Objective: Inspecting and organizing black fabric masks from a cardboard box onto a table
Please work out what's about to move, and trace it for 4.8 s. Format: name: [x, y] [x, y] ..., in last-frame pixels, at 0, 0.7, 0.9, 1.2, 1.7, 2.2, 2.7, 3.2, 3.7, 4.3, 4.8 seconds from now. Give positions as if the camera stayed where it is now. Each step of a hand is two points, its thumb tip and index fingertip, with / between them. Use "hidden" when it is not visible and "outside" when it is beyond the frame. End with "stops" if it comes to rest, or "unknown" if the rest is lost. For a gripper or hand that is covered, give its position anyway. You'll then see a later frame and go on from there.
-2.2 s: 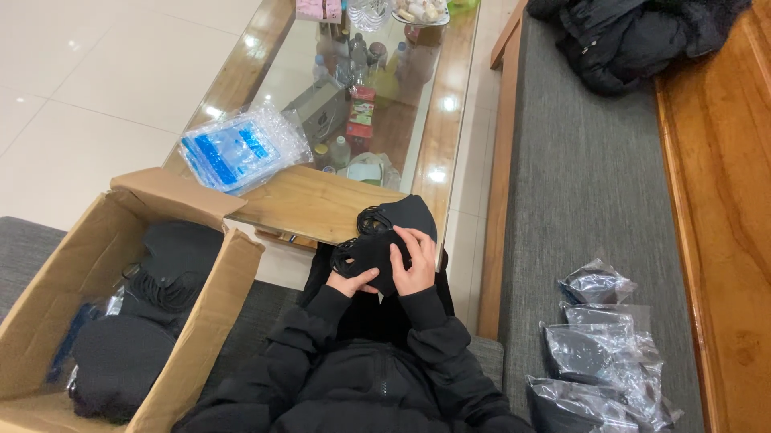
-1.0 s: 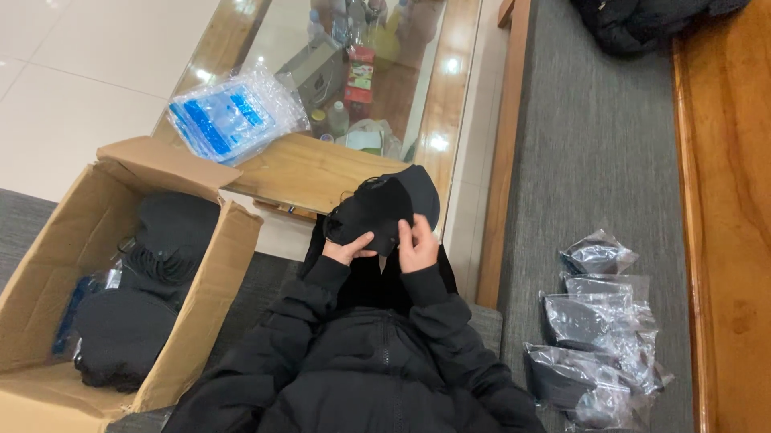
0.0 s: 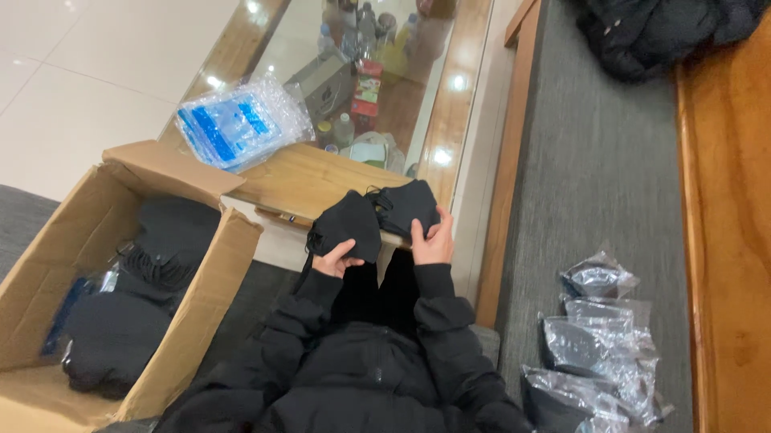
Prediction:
stack of black fabric masks: [347, 227] [371, 242] [373, 242] [373, 239] [370, 241] [370, 246] [348, 238] [351, 235] [342, 230] [359, 232] [364, 233]
black fabric mask: hidden hidden hidden hidden hidden hidden [380, 218] [382, 222] [409, 207] [414, 212] [424, 211]
left hand: [348, 243]/[352, 247] [377, 255]/[373, 244] [377, 253]/[373, 247] [378, 250]/[376, 246] [379, 253]/[378, 245] [381, 256]/[379, 249] [369, 244]/[366, 233] [370, 249]/[363, 230] [349, 242]/[349, 248] [365, 237]/[363, 248] [372, 248]/[363, 236]
right hand: [416, 221]/[438, 207] [414, 227]/[426, 214] [418, 225]/[428, 212] [410, 224]/[410, 210] [397, 231]/[403, 210] [400, 230]/[399, 216] [381, 245]/[386, 236] [386, 249]/[389, 238] [422, 228]/[426, 220] [425, 227]/[440, 212] [408, 228]/[417, 213]

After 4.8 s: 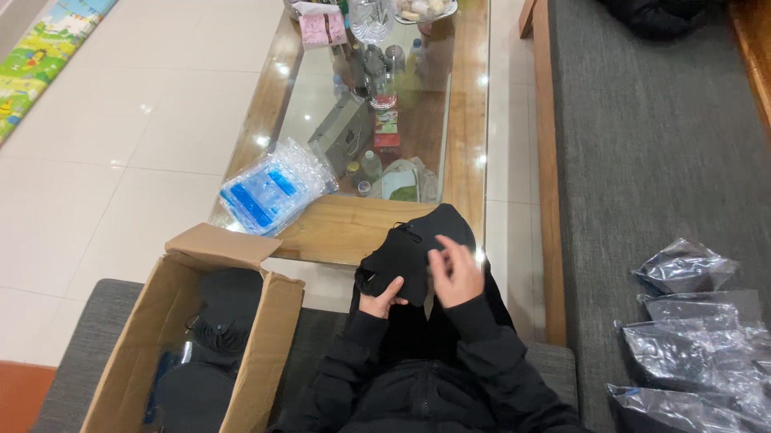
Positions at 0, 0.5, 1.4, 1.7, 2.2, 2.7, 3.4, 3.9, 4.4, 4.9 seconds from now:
stack of black fabric masks: [393, 266] [397, 270] [390, 278] [380, 270] [387, 275] [384, 275] [382, 266] [393, 270] [398, 277] [395, 281]
black fabric mask: hidden hidden hidden [399, 255] [397, 255] [436, 234] stops
left hand: [403, 280]/[393, 268] [409, 282]/[399, 277] [410, 282]/[401, 282] [401, 275]/[390, 265] [402, 281]/[393, 274] [385, 287]/[389, 292] [391, 280]/[386, 285] [404, 283]/[394, 272] [410, 287]/[401, 281] [415, 289]/[404, 288]
right hand: [431, 256]/[437, 238] [419, 271]/[427, 243] [410, 275]/[411, 269] [403, 285]/[403, 278] [421, 271]/[415, 263] [454, 254]/[462, 241] [450, 256]/[455, 246] [413, 273]/[425, 248] [414, 272]/[423, 240] [418, 270]/[415, 252]

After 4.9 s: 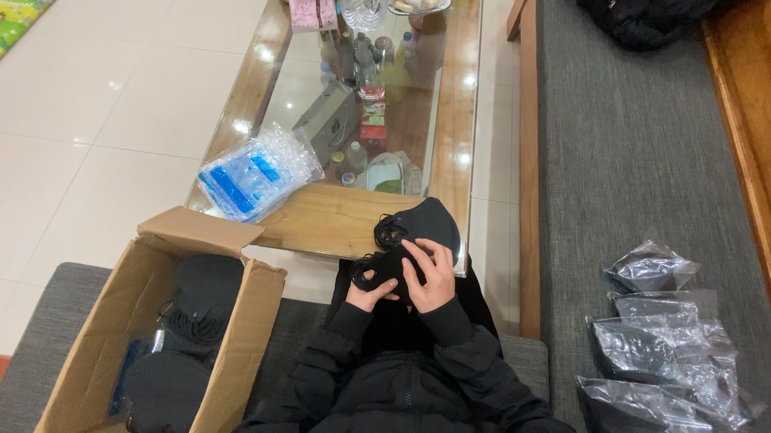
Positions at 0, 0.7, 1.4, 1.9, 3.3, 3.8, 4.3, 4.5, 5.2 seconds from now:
stack of black fabric masks: [382, 271] [376, 267] [366, 262] [371, 255] [380, 259] [387, 265] [382, 271] stops
black fabric mask: hidden hidden [384, 249] [415, 226] [430, 227] stops
left hand: [401, 279]/[390, 278] [394, 274]/[385, 272] [389, 273]/[376, 260] [383, 274]/[379, 272] [390, 275]/[380, 263] [394, 275]/[376, 272] [398, 277]/[391, 271] [393, 272]/[387, 262] [390, 275]/[377, 266]
right hand: [406, 260]/[404, 242] [395, 268]/[398, 259] [401, 271]/[400, 262] [427, 252]/[434, 244] [405, 265]/[412, 239] [407, 260]/[412, 234] [401, 265]/[402, 256] [397, 275]/[398, 267] [412, 256]/[411, 249]

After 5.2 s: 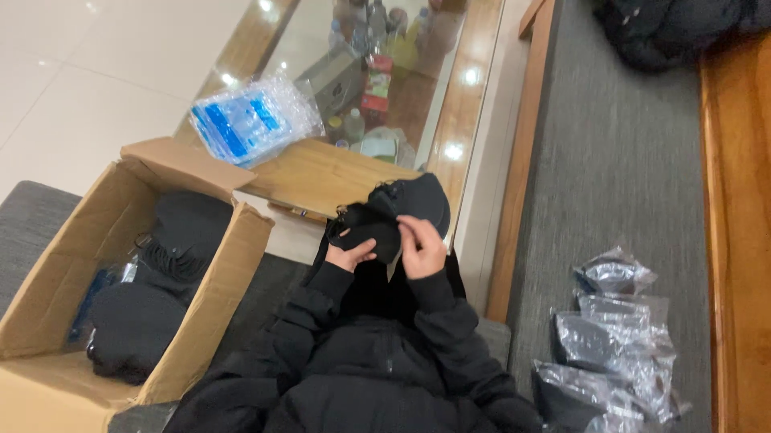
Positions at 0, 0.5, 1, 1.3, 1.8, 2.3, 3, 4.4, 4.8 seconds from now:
stack of black fabric masks: [364, 235] [328, 259] [311, 251] [344, 242] [381, 243] [393, 202] [348, 230] [362, 221] [366, 222]
black fabric mask: [373, 220] [416, 211] [420, 210] [420, 210] [420, 210] hidden hidden hidden hidden
black fabric mask: hidden hidden hidden hidden hidden [410, 188] [410, 189] [422, 199] [423, 193]
left hand: [375, 243]/[363, 233] [338, 270]/[326, 263] [325, 266]/[310, 253] [353, 253]/[340, 244] [380, 254]/[378, 248] [399, 212]/[399, 209] [353, 239]/[343, 230] [371, 233]/[355, 223] [376, 228]/[362, 222]
right hand: [402, 226]/[402, 219] [428, 222]/[439, 215] [440, 246]/[446, 236] [428, 254]/[424, 250] [403, 243]/[422, 215] [421, 193]/[425, 181] [415, 214]/[421, 208] [427, 215]/[449, 201] [426, 210]/[445, 195]

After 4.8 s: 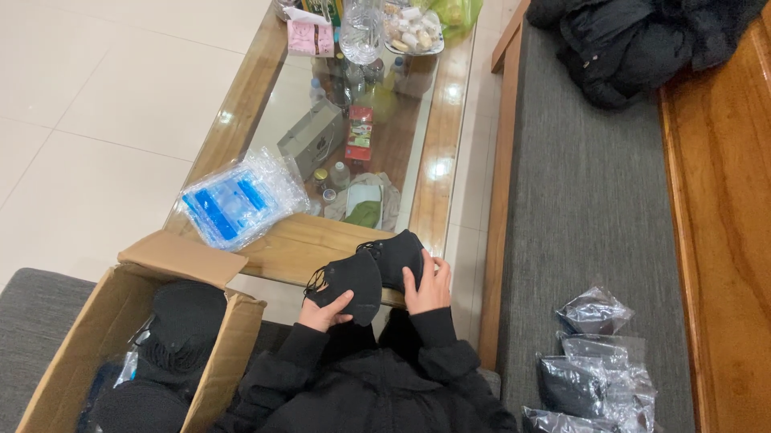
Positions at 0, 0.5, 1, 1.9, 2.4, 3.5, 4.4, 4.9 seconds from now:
stack of black fabric masks: [347, 285] [361, 291] [362, 299] [345, 286] [328, 279] [358, 281] [371, 296] [359, 292]
black fabric mask: hidden hidden [371, 293] [374, 267] [400, 257] stops
left hand: [356, 293]/[344, 283] [370, 299]/[359, 289] [368, 305]/[362, 298] [352, 298]/[342, 287] [335, 295]/[323, 295] [358, 295]/[355, 289] [368, 308]/[368, 297] [362, 298]/[362, 288]
right hand: [405, 269]/[422, 252] [381, 280]/[390, 253] [383, 277]/[382, 275] [387, 283]/[387, 280] [415, 269]/[421, 261] [391, 273]/[395, 256] [386, 279]/[384, 266] [379, 290]/[386, 281]

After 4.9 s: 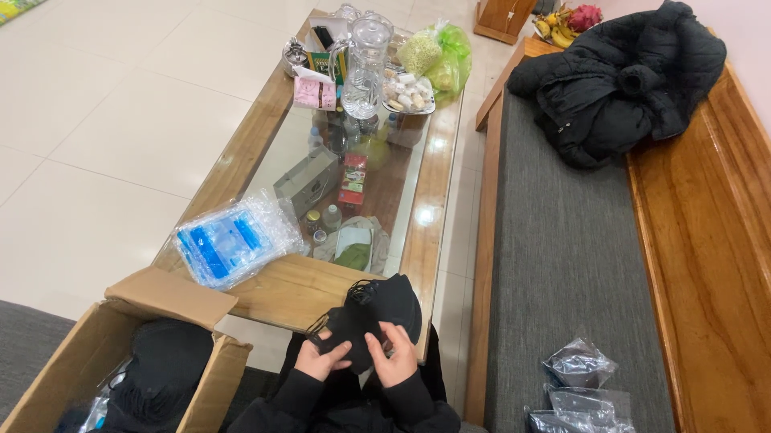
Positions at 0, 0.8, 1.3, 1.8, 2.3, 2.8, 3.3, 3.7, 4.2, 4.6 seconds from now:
stack of black fabric masks: [347, 337] [334, 324] [316, 321] [337, 326] [354, 329] [360, 345] [342, 329] [340, 341] [312, 320] [325, 323]
black fabric mask: [359, 322] [352, 315] [397, 298] [399, 301] [399, 300] [399, 300] [399, 300] [399, 300] hidden hidden
black fabric mask: hidden hidden hidden hidden hidden [367, 338] [351, 321] [349, 326] [393, 301] [393, 303]
left hand: [350, 343]/[350, 332] [340, 343]/[327, 330] [321, 342]/[311, 332] [341, 346]/[328, 335] [355, 345]/[343, 335] [358, 356]/[350, 345] [348, 339]/[339, 331] [347, 349]/[339, 337] [312, 337]/[295, 331] [323, 339]/[307, 332]
right hand: [369, 335]/[375, 325] [371, 334]/[376, 325] [403, 323]/[412, 312] [404, 324]/[424, 310] [377, 332]/[384, 308] [379, 329]/[381, 310] [366, 341]/[364, 330] [367, 336]/[368, 329] [403, 317]/[413, 309] [407, 319]/[421, 307]

